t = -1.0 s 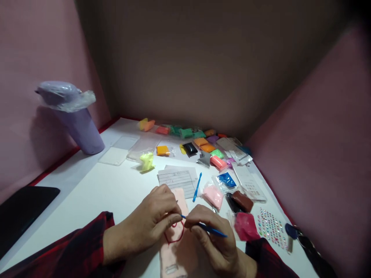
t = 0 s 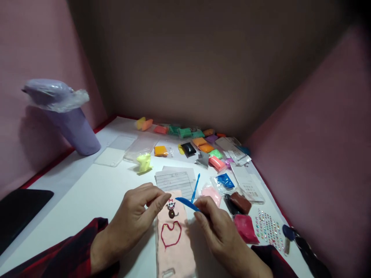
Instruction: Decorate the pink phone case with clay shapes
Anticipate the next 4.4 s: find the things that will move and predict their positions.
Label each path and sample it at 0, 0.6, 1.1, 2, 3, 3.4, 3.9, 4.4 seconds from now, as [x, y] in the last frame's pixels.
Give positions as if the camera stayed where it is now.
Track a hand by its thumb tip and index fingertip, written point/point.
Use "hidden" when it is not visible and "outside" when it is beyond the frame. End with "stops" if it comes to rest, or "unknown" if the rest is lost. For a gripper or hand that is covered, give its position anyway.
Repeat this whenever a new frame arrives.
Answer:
blue plastic clay knife: [193, 206] [190, 215] stops
right hand: [197, 212]/[193, 213] [195, 217]/[195, 226] [194, 209]/[194, 220] stops

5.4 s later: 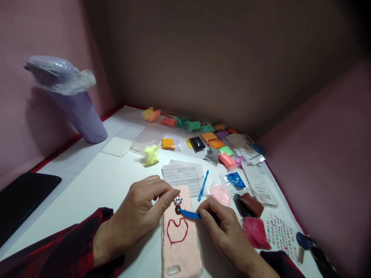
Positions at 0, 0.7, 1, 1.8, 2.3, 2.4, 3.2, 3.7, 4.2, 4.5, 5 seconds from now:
blue plastic clay knife: [197, 215] [196, 216] [197, 211] [194, 208] stops
left hand: [176, 190]/[172, 207] [177, 190]/[172, 207] [176, 192]/[175, 204] [168, 197]/[177, 195] [169, 197]/[178, 195] [168, 197]/[178, 195] [169, 197]/[177, 196] stops
right hand: [201, 208]/[202, 220] [202, 209]/[202, 220] [203, 208]/[199, 213] [206, 211]/[195, 211] [206, 212]/[196, 213] [206, 213]/[196, 214] [205, 214]/[196, 215] [206, 215]/[198, 216] [205, 215]/[197, 217] [206, 213]/[197, 214] [207, 214]/[197, 213]

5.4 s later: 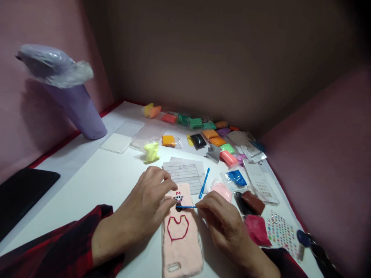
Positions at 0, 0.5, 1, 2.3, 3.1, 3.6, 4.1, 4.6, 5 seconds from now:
blue plastic clay knife: [194, 207] [194, 207] [195, 208] [195, 207] [213, 205] [220, 207] [225, 200] [210, 197] [201, 197]
left hand: [171, 195]/[177, 195] [171, 195]/[177, 196] [172, 195]/[177, 196] [173, 196]/[177, 197] [169, 181]/[168, 188] [164, 169]/[167, 173] [161, 171]/[161, 173] [160, 173]/[160, 175] [163, 180]/[162, 178]
right hand: [206, 212]/[197, 212] [207, 213]/[197, 213] [207, 211]/[199, 213] [206, 212]/[197, 211] [225, 210]/[222, 213] [230, 212]/[229, 221] [231, 210]/[227, 219] [219, 206]/[211, 218] [210, 205]/[207, 218]

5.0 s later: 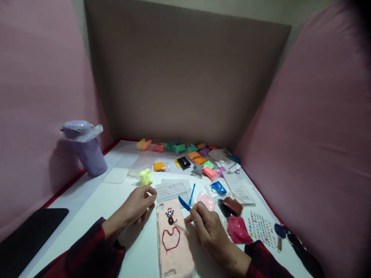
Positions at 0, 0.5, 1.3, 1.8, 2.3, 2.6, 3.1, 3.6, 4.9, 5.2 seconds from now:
blue plastic clay knife: [186, 205] [187, 203] [187, 201] [185, 204] [186, 204] [189, 202] [189, 201] [190, 202] [199, 200] [197, 201]
pink phone case with clay decorations: [173, 239] [173, 236] [174, 228] stops
left hand: [157, 198]/[156, 198] [161, 196]/[159, 195] [164, 194]/[161, 199] [165, 193]/[161, 200] [163, 192]/[161, 197] [165, 193]/[167, 195] [163, 197]/[168, 195] [164, 199]/[168, 195] [162, 191]/[158, 198] [164, 194]/[159, 203]
right hand: [193, 209]/[193, 222] [192, 206]/[195, 220] [191, 202]/[195, 216] [190, 206]/[195, 219] [191, 206]/[194, 219] [193, 204]/[197, 218] [194, 204]/[196, 217] [194, 205]/[197, 219] [203, 206]/[201, 212] [202, 208]/[198, 214]

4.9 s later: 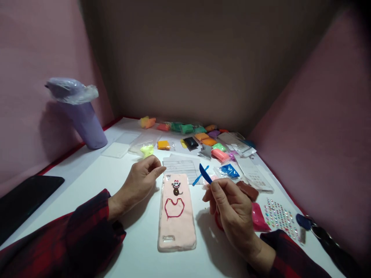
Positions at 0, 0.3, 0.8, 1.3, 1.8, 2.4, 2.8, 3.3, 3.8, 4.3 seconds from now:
blue plastic clay knife: [208, 178] [205, 179] [201, 184] [193, 193] [193, 191] [196, 188] [211, 171] [210, 168] [201, 169] [197, 173]
left hand: [164, 166]/[159, 174] [165, 169]/[160, 178] [163, 173]/[167, 179] [178, 185]/[180, 186] [175, 179]/[171, 197] [175, 182]/[167, 201] [174, 181]/[164, 200] [171, 176]/[159, 194] [172, 175]/[159, 189] [169, 175]/[163, 185]
right hand: [213, 185]/[209, 192] [211, 187]/[206, 193] [207, 190]/[205, 201] [199, 197]/[195, 204] [201, 195]/[199, 202] [207, 188]/[207, 196] [223, 173]/[221, 180] [217, 171]/[212, 170] [210, 176]/[201, 173] [235, 168]/[227, 163]

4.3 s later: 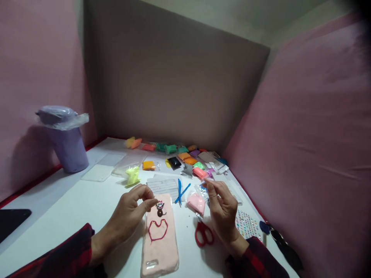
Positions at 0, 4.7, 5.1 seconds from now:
left hand: [155, 197]/[149, 207] [147, 201]/[155, 201] [148, 205]/[159, 204]

